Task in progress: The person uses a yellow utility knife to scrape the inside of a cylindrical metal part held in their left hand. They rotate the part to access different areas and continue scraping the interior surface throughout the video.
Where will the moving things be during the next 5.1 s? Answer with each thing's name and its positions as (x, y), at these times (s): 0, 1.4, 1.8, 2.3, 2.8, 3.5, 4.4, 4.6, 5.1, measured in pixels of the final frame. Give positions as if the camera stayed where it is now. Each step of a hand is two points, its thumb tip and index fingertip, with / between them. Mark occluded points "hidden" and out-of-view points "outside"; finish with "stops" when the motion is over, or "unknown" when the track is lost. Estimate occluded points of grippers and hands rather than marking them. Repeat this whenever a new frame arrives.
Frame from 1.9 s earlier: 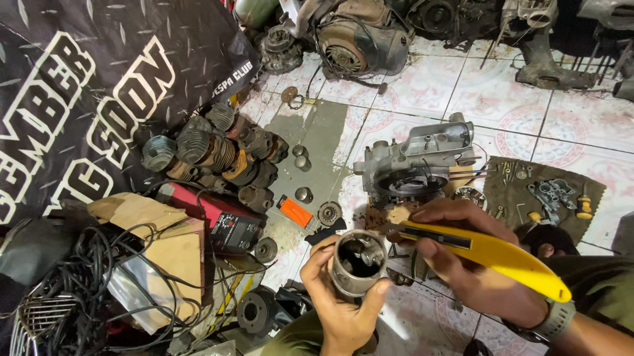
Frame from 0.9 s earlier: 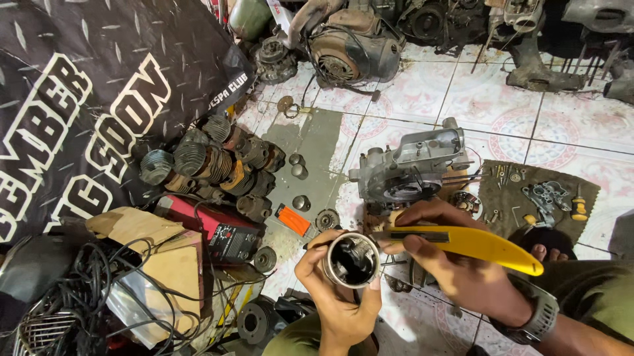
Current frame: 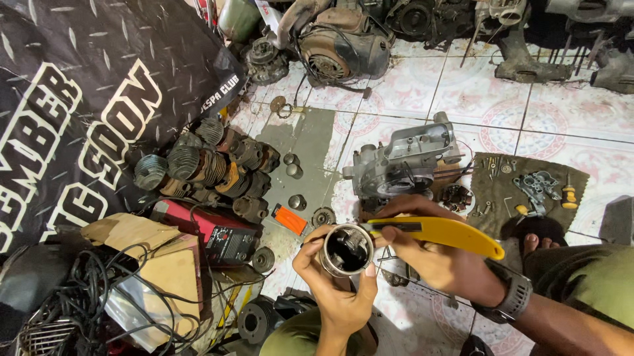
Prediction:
metal piston: (347, 251) (335, 273) (330, 272) (332, 272) (332, 274) (335, 264) (346, 263) stops
yellow utility knife: (434, 231) (429, 247) (425, 250) (428, 255) (424, 249) (441, 255) (413, 267) stops
left hand: (368, 267)/(324, 245) (359, 278)/(312, 260) (350, 287)/(307, 253) (350, 284)/(310, 253) (355, 283)/(309, 256) (362, 274)/(310, 250) (370, 270)/(323, 251) stops
right hand: (382, 235)/(381, 215) (379, 258)/(373, 241) (376, 262)/(370, 248) (375, 268)/(368, 252) (378, 260)/(369, 244) (384, 251)/(385, 231) (371, 257)/(366, 241) (371, 262)/(365, 241) (373, 266)/(363, 249)

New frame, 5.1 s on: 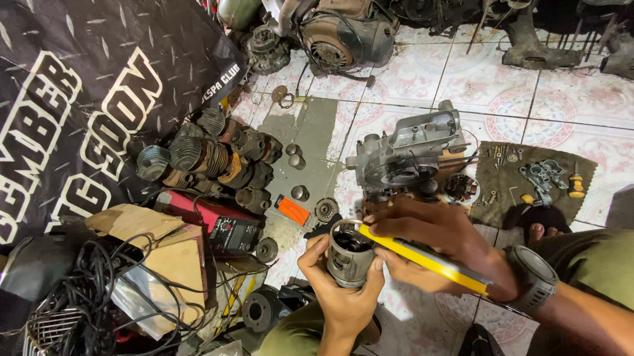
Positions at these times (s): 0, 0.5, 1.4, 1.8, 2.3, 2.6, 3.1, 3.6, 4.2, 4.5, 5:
yellow utility knife: (421, 257) (413, 259) (416, 263) (415, 264) (416, 262) (417, 260) (432, 253) (417, 263) (413, 269) (411, 272) (411, 277)
left hand: (375, 261)/(329, 242) (376, 261)/(325, 247) (381, 261)/(330, 247) (379, 262)/(331, 247) (378, 268)/(331, 246) (377, 270)/(331, 246) (378, 272)/(332, 244) (375, 272)/(331, 246) (376, 272)/(332, 246) (374, 274)/(332, 249) (372, 275)/(331, 249)
right hand: (381, 253)/(371, 236) (379, 261)/(364, 236) (384, 258)/(371, 234) (403, 260)/(368, 236) (385, 262)/(367, 234) (383, 256)/(368, 231) (391, 251)/(378, 229) (378, 261)/(367, 238) (395, 266)/(369, 238) (380, 268)/(364, 242) (379, 270)/(364, 242)

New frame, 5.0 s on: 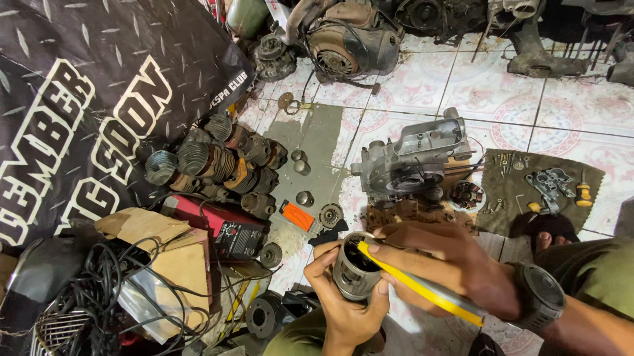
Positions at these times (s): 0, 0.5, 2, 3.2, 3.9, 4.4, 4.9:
metal piston: (358, 267) (359, 268) (358, 266) (358, 267) (359, 265) (348, 256) (339, 257)
yellow utility knife: (418, 283) (420, 283) (423, 285) (423, 288) (422, 288) (458, 279) (454, 245)
left hand: (378, 281)/(338, 255) (381, 283)/(340, 256) (378, 286)/(338, 255) (376, 292)/(337, 253) (378, 289)/(338, 252) (360, 285)/(337, 236) (320, 268)/(339, 237)
right hand: (387, 276)/(372, 248) (390, 277)/(373, 249) (392, 274)/(377, 246) (394, 272)/(380, 248) (393, 274)/(376, 249) (418, 269)/(412, 239) (422, 237)/(407, 211)

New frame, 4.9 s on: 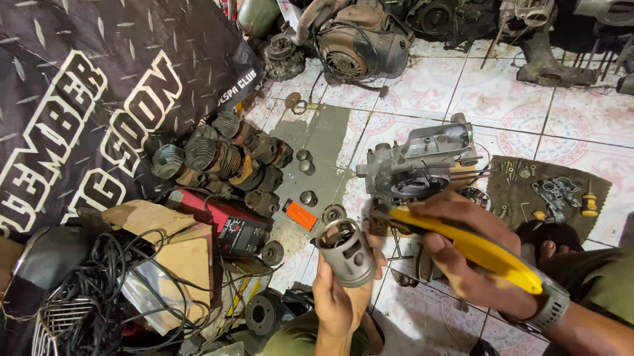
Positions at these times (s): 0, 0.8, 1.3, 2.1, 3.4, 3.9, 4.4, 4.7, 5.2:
metal piston: (346, 253) (342, 257) (343, 256) (352, 264) (359, 265) stops
yellow utility knife: (464, 244) (455, 262) (446, 268) (478, 248) (442, 213) stops
left hand: (327, 263)/(347, 233) (315, 261)/(353, 240) (317, 255)/(354, 239) (362, 292)/(336, 242) (374, 288)/(344, 243) (375, 287)/(344, 245) (380, 285)/(343, 247) stops
right hand: (432, 234)/(418, 209) (401, 262)/(392, 236) (403, 264)/(394, 236) (421, 241)/(413, 221) (403, 230)/(391, 217) stops

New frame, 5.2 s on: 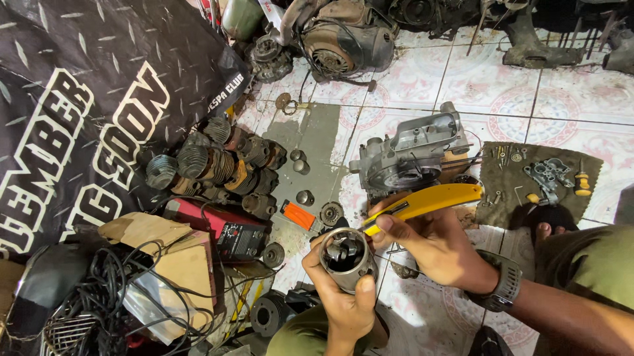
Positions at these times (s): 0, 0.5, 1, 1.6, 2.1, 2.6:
yellow utility knife: (420, 203) (417, 204) (415, 207) (414, 207) (417, 208) (418, 215)

